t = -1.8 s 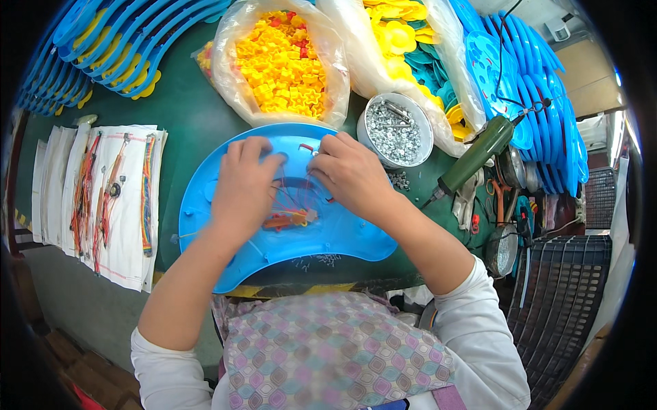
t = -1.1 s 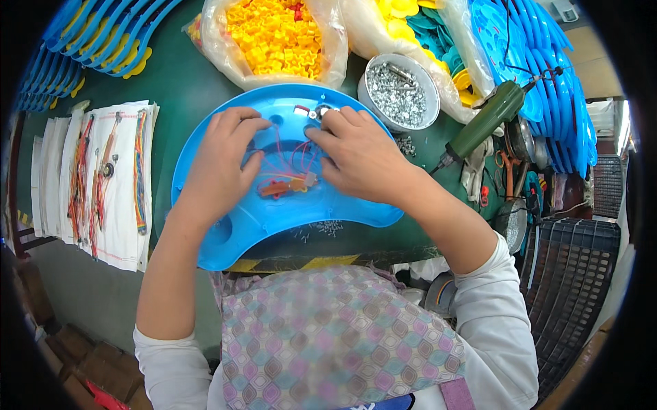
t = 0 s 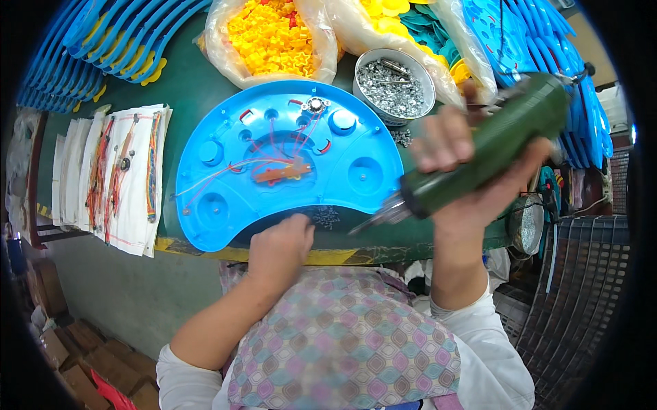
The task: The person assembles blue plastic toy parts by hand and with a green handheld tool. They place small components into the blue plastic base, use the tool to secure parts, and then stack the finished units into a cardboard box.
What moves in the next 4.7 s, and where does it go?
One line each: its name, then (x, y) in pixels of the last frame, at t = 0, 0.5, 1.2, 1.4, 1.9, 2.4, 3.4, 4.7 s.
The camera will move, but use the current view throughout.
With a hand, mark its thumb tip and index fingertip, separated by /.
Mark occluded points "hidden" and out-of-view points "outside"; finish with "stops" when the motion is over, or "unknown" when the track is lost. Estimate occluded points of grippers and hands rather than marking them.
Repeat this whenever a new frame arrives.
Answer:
green electric screwdriver: (483, 149) (392, 144) (324, 127) (313, 123) (319, 122) (496, 160) (493, 108) (493, 108)
blue plastic toy base with wiring: (287, 159) (287, 159) (287, 159) (287, 159) (287, 159) (287, 131) outside (152, 25)
left hand: (309, 232)/(304, 227) (269, 202)/(259, 184) (266, 193)/(256, 157) (268, 191)/(253, 149) (259, 194)/(241, 154) (166, 182)/(162, 165) (101, 28)/(94, 30) (78, 37)/(90, 36)
right hand: (556, 157)/(465, 77) (458, 224)/(294, 86) (300, 193)/(259, 96) (261, 189)/(249, 97) (324, 193)/(271, 93) (511, 153)/(489, 137) (175, 162)/(161, 120) (177, 25)/(196, 37)

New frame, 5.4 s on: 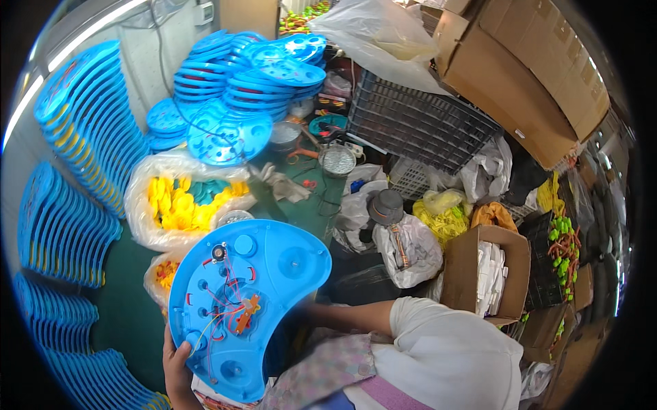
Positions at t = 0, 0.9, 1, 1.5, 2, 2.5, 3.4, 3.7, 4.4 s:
black hot glue gun: hidden (330, 136) (333, 133) (345, 122) (257, 248) (246, 236) (250, 259) (255, 239) (258, 209)
blue plastic toy base with wiring: (238, 302) (246, 327) (249, 324) (255, 306) (250, 303) (251, 297) (158, 355) (152, 346) hidden
blue plastic toy base with wiring: hidden hidden hidden hidden hidden hidden (244, 302) (244, 302) (134, 353)
left hand: (185, 344)/(176, 317) (224, 381)/(201, 383) (233, 378)/(208, 382) (239, 375)/(230, 376) (248, 368)/(236, 364) (255, 368)/(241, 364) (192, 381)/(192, 388) (224, 374)/(216, 369) (197, 390)/(186, 400)
right hand: (274, 306)/(271, 298) (323, 142)/(343, 145) (323, 137)/(341, 142) (341, 128)/(339, 118) (281, 260)/(255, 251) (266, 246)/(243, 233) (266, 273)/(253, 262) (271, 253)/(254, 239) (272, 211)/(264, 221)

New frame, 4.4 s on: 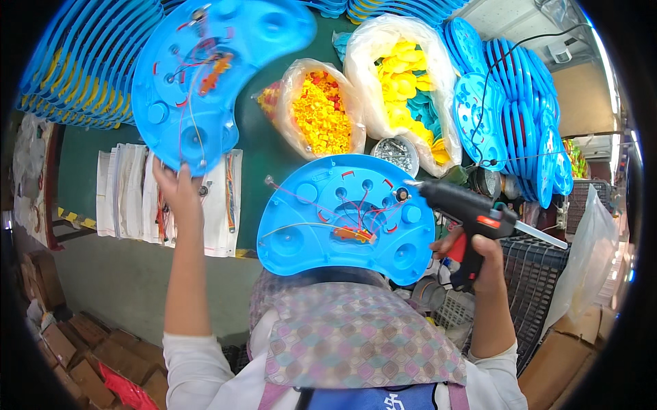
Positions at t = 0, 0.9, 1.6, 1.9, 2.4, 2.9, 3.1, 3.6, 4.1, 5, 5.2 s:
black hot glue gun: (470, 212) (429, 220) (416, 219) (380, 208) (414, 211) (451, 216) (421, 224) (366, 204) (404, 217) (367, 199) (378, 198)
blue plastic toy base with wiring: (200, 72) (218, 90) hidden hidden hidden hidden hidden hidden hidden hidden hidden
blue plastic toy base with wiring: (347, 215) (359, 215) (204, 89) (209, 83) (209, 83) hidden hidden hidden hidden hidden hidden
blue plastic toy base with wiring: hidden hidden (344, 213) (344, 213) (349, 212) (236, 75) (195, 79) (199, 79) (199, 79) hidden hidden
blue plastic toy base with wiring: hidden hidden hidden hidden hidden (346, 212) (346, 212) (347, 212) (350, 212) (182, 83) (175, 82)
left hand: (182, 164)/(161, 151) (261, 216)/(257, 203) (195, 146)/(187, 137) (236, 190)/(241, 184) (265, 218)/(261, 208) (193, 164)/(181, 151) (181, 141)/(167, 136) (274, 216)/(266, 203) (271, 220)/(264, 210) (164, 150)/(164, 144) (167, 148)/(165, 144)
right hand: (480, 238)/(450, 215) (421, 244)/(430, 219) (420, 239)/(401, 226) (375, 228)/(374, 220) (406, 231)/(409, 214) (450, 236)/(433, 217) (421, 244)/(406, 228) (362, 222)/(362, 213) (397, 236)/(405, 216) (363, 217)/(364, 208) (374, 209)/(378, 199)

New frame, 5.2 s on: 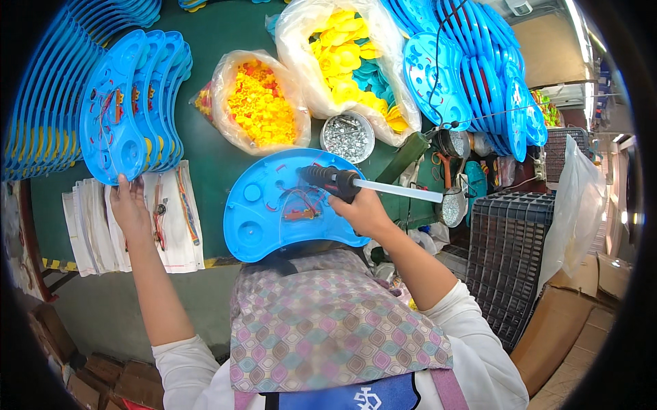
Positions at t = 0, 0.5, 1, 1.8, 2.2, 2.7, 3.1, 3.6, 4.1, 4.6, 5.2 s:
black hot glue gun: (334, 181) (351, 197) (366, 193) (340, 185) (349, 199) (334, 192) (324, 184) (347, 192) (352, 200) (486, 208) (472, 182)
blue plastic toy base with wiring: (296, 201) (298, 202) (111, 88) (105, 96) (105, 96) hidden hidden hidden hidden hidden hidden
blue plastic toy base with wiring: hidden hidden (301, 202) (301, 202) (303, 205) (75, 92) (80, 115) (94, 94) (100, 86) (115, 76) (103, 82)
left hand: (118, 175)/(117, 170) (233, 225)/(227, 215) (97, 183)/(86, 175) (234, 224)/(225, 211) (236, 225)/(231, 218) (78, 183)/(72, 176) (92, 182)/(96, 179) (91, 168)/(89, 165) (94, 168)/(91, 163) (95, 169)/(97, 160) (107, 185)/(97, 175)
right hand: (332, 194)/(335, 182) (351, 217)/(359, 192) (369, 206)/(354, 202) (337, 203)/(339, 193) (347, 217)/(355, 195) (335, 203)/(330, 205) (322, 200)/(324, 197) (346, 207)/(347, 197) (350, 214)/(351, 205) (477, 209)/(479, 207) (474, 187)/(476, 191)

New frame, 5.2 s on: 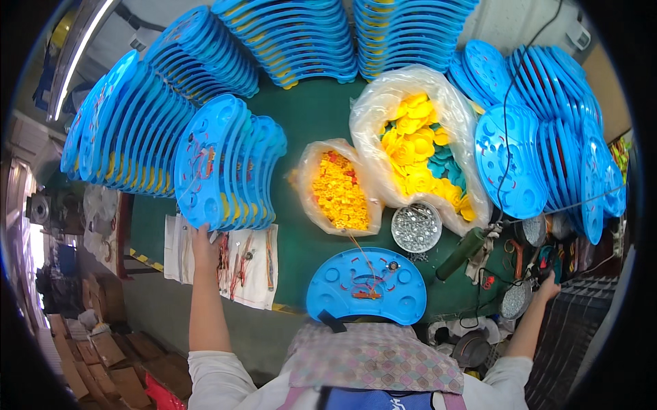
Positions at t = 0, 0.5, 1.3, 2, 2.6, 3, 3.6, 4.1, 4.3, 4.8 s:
blue plastic toy base with wiring: (203, 161) (198, 167) (203, 166) (179, 164) (208, 166) (217, 165) (214, 163) (224, 167) (250, 158) (239, 200)
left hand: (205, 228)/(198, 217) (219, 227)/(207, 213) (191, 220)/(181, 207) (190, 218)/(175, 203) (192, 210)/(189, 190) (194, 205)/(194, 187) (194, 208)/(200, 194) (192, 205)/(194, 180) (208, 203)/(209, 182) (166, 271)/(164, 228)
right hand: (549, 269)/(552, 273) (286, 206)/(298, 189) (258, 190)/(282, 178) (205, 181)/(231, 151) (271, 173)/(289, 172) (262, 177)/(285, 167) (249, 181)/(273, 166) (283, 172)/(280, 174) (297, 168)/(292, 170) (243, 211)/(252, 205)

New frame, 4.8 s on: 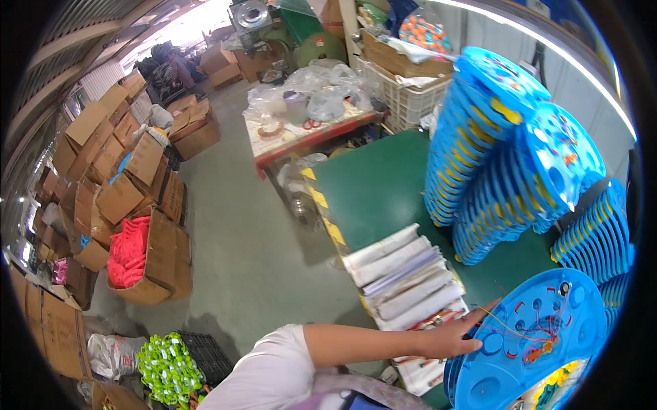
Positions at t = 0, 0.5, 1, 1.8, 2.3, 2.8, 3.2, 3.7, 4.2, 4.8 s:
blue plastic toy base with wiring: (532, 340) (338, 232) (326, 140) (413, 127) (410, 128) (432, 122) (479, 128) (508, 126) stops
left hand: (479, 346)/(496, 299) (288, 243)/(300, 204) (233, 209)/(230, 200) (268, 208)/(266, 207) (348, 127)/(349, 129) (401, 123)/(404, 116) (456, 130)/(461, 121) (477, 140)/(481, 133) (371, 160)/(377, 159) (274, 183)/(279, 183)
right hand: (498, 328)/(489, 319) (359, 263)/(352, 255) (333, 181)/(334, 177) (414, 162)/(418, 159) (410, 161)/(418, 168) (422, 176)/(425, 177) (457, 178)/(459, 180) (483, 165)/(480, 180) (413, 148)/(419, 154) (328, 87)/(314, 87)

